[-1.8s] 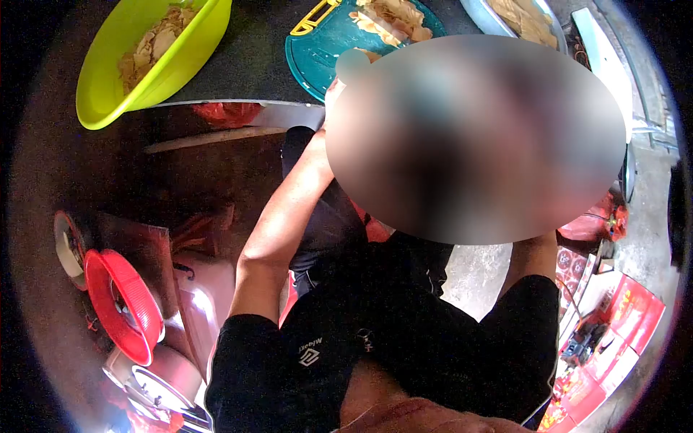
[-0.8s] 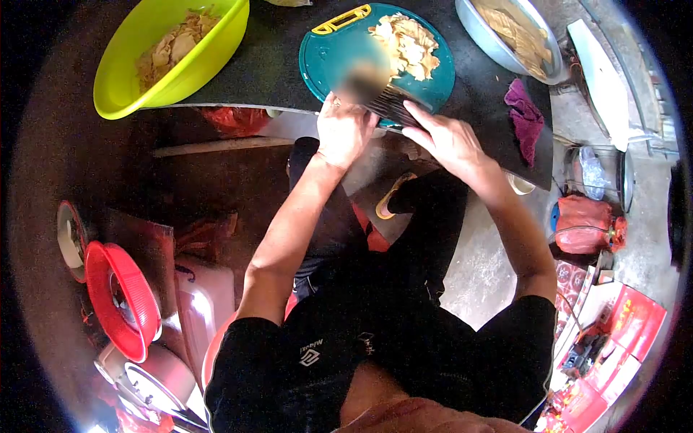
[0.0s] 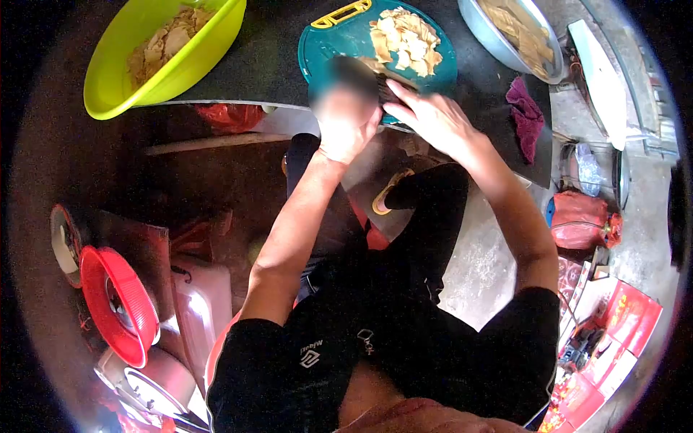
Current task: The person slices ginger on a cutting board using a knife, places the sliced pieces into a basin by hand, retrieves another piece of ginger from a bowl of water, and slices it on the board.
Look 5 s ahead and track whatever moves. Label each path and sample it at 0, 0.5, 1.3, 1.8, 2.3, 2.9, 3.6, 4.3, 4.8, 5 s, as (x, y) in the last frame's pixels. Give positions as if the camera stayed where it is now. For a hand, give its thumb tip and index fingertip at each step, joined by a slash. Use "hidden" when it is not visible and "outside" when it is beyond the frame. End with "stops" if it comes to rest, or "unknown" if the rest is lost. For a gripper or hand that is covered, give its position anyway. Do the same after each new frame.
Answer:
black ribbed cleaver: (388, 87) (336, 61) (338, 61) (378, 95) (343, 79) (349, 42) (381, 100) (399, 74) (358, 92) (339, 81)
right hand: (390, 110)/(395, 82) (372, 97)/(365, 75) (370, 91)/(360, 67) (402, 126)/(407, 97) (367, 103)/(369, 75) (366, 58)/(371, 54) (402, 129)/(409, 103) (422, 103)/(422, 82) (387, 120)/(386, 88) (362, 111)/(368, 81)

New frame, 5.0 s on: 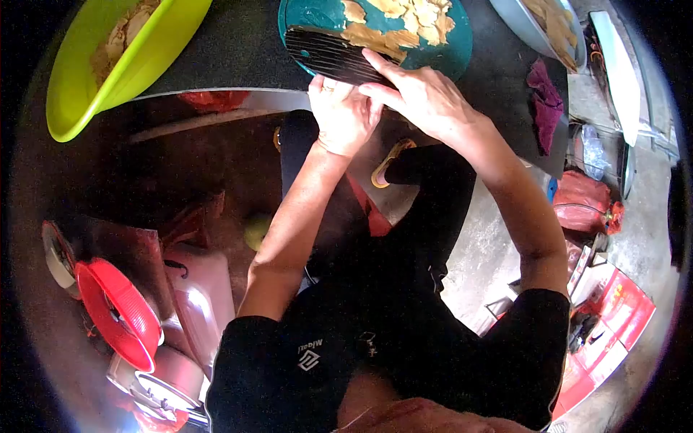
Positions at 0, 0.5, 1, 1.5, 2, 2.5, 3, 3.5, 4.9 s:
black ribbed cleaver: (336, 57) (349, 28) (361, 51) (354, 33) outside (393, 52) (404, 57) (406, 66) (411, 14)
large piece of ginger: hidden hidden hidden (342, 48) (381, 41) (380, 44) (376, 38) (370, 41) (391, 21)
pile of ginger slices: (417, 17) (417, 17) (417, 17) (417, 17) outside outside stops
left hand: (380, 93)/(373, 72) (377, 90)/(377, 72) (370, 67)/(364, 54) (367, 66)/(357, 57) (373, 57)/(373, 39) (384, 78)/(384, 70) (377, 86)/(384, 72) (376, 85)/(384, 80) (378, 41)/(385, 33)
right hand: (365, 96)/(372, 56) (375, 68)/(380, 37) (395, 78)/(397, 65) (376, 60)/(383, 29) outside/(433, 31) (427, 87)/(428, 61) (432, 98)/(437, 65) (432, 107)/(439, 73) (453, 51)/(449, 58)

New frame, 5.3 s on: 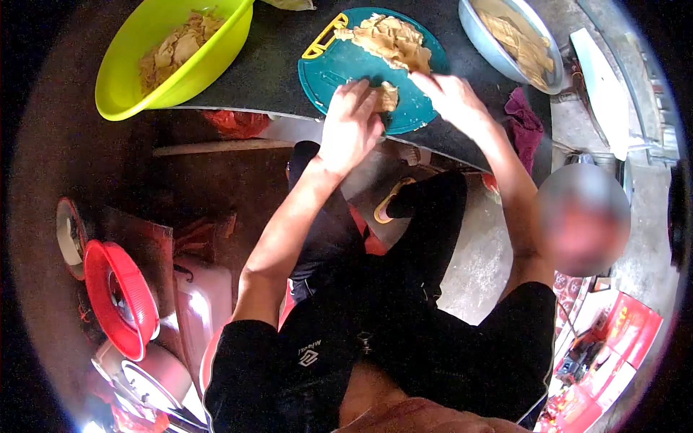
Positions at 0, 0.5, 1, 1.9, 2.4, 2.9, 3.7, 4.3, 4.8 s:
black ribbed cleaver: (390, 60) (395, 122) (378, 89) (361, 93) (375, 78) (366, 106) (392, 109) (385, 117) (354, 96)
large piece of ginger: (382, 97) (363, 95) (363, 95) (370, 95) (373, 94) (366, 95) (355, 96) (358, 96) hidden
left hand: (372, 112)/(380, 90) (379, 125)/(374, 115) (377, 124)/(378, 112) (375, 124)/(371, 121) (372, 118)/(379, 105) (377, 124)/(376, 113) (372, 121)/(371, 115) (374, 120)/(374, 110) (373, 124)/(369, 118)
right hand: (419, 85)/(417, 85) (412, 158)/(421, 128) (402, 119)/(407, 95) (382, 122)/(387, 93) (401, 109)/(401, 88) (385, 137)/(395, 105) (405, 145)/(413, 114) (405, 148)/(414, 123) (371, 127)/(382, 97)

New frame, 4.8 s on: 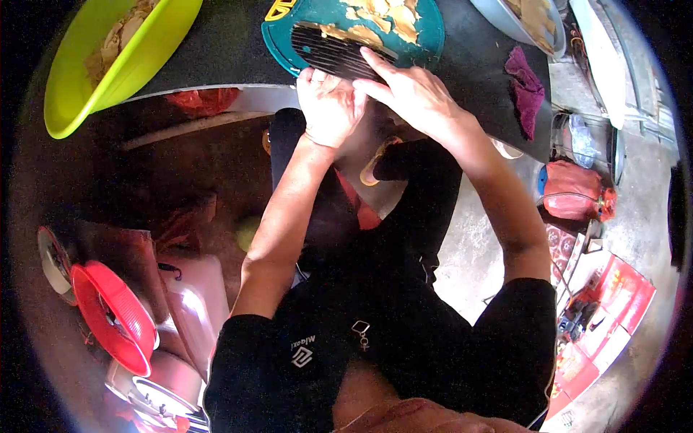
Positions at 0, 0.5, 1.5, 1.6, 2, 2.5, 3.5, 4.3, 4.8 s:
black ribbed cleaver: (336, 54) (331, 46) outside outside outside outside (391, 81) (368, 61) (363, 55)
large piece of ginger: hidden hidden (350, 47) (350, 47) (350, 47) (350, 47) (337, 48) (331, 60) (331, 60)
pile of ginger slices: (384, 13) (384, 13) (384, 13) (384, 13) outside outside outside stops
left hand: (360, 86)/(355, 79) (359, 84)/(352, 83) (421, 79)/(423, 57) (419, 74)/(419, 63) outside outside (371, 91)/(360, 72) (363, 83)/(355, 67) (360, 80)/(353, 74)
right hand: (360, 91)/(370, 54) (359, 81)/(369, 48) outside/(425, 3) outside outside/(456, 10) outside/(435, 11) (433, 120)/(424, 81) (408, 97)/(400, 58) (403, 87)/(395, 52)

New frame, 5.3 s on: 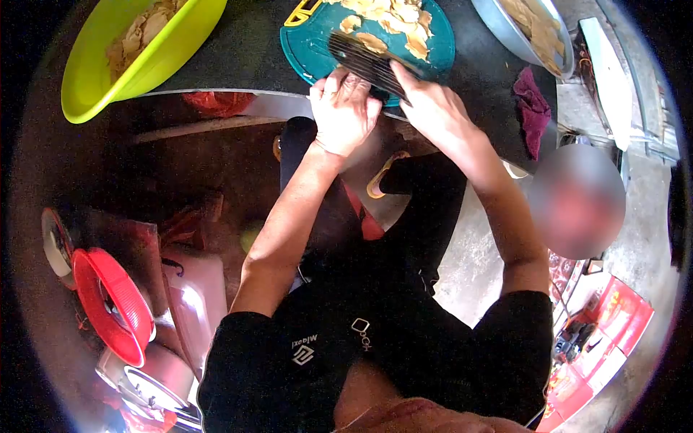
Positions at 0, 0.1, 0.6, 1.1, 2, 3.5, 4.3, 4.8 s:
black ribbed cleaver: (368, 64) (343, 51) (386, 52) (396, 91) (369, 70) (367, 75) (389, 98) (347, 73)
right hand: (405, 96)/(399, 66) (384, 76)/(379, 54) (419, 91)/(415, 59) (433, 131)/(428, 92) (408, 108)/(398, 69) (405, 113)/(398, 70) (429, 141)/(423, 97) (397, 104)/(384, 68)

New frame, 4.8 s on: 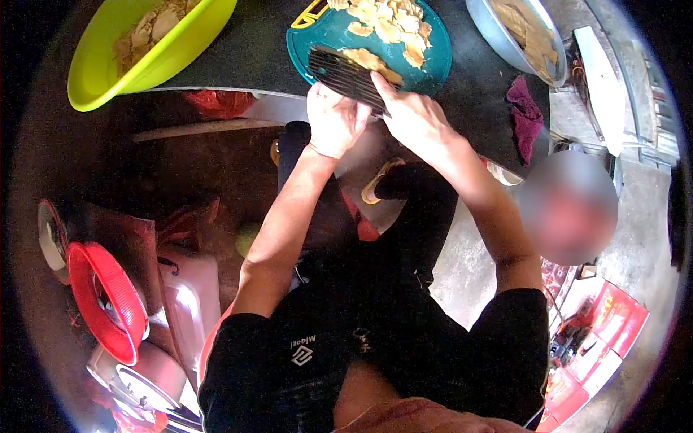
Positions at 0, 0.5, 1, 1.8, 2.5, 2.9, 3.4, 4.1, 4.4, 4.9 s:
black ribbed cleaver: (349, 78) (352, 46) (374, 94) (355, 61) (339, 75) (354, 78) (362, 77) (369, 90) (360, 62) (351, 85)
large piece of ginger: (349, 68) (350, 66) (346, 65) hidden hidden hidden (332, 74) (341, 69) (345, 67) hidden
left hand: (372, 98)/(368, 87) (356, 96)/(360, 77) (362, 95)/(355, 89) (354, 96)/(359, 80) (365, 93)/(357, 84) (355, 93)/(354, 88) (353, 94)/(352, 80) (353, 96)/(349, 87) (350, 96)/(349, 83) (356, 94)/(351, 93)
right hand: (394, 109)/(384, 73) (393, 78)/(377, 47) (412, 131)/(404, 91) (396, 96)/(384, 60) (385, 106)/(370, 65) (394, 115)/(384, 74) (412, 121)/(397, 84) (402, 122)/(394, 83) (404, 104)/(394, 72) (392, 126)/(379, 81)

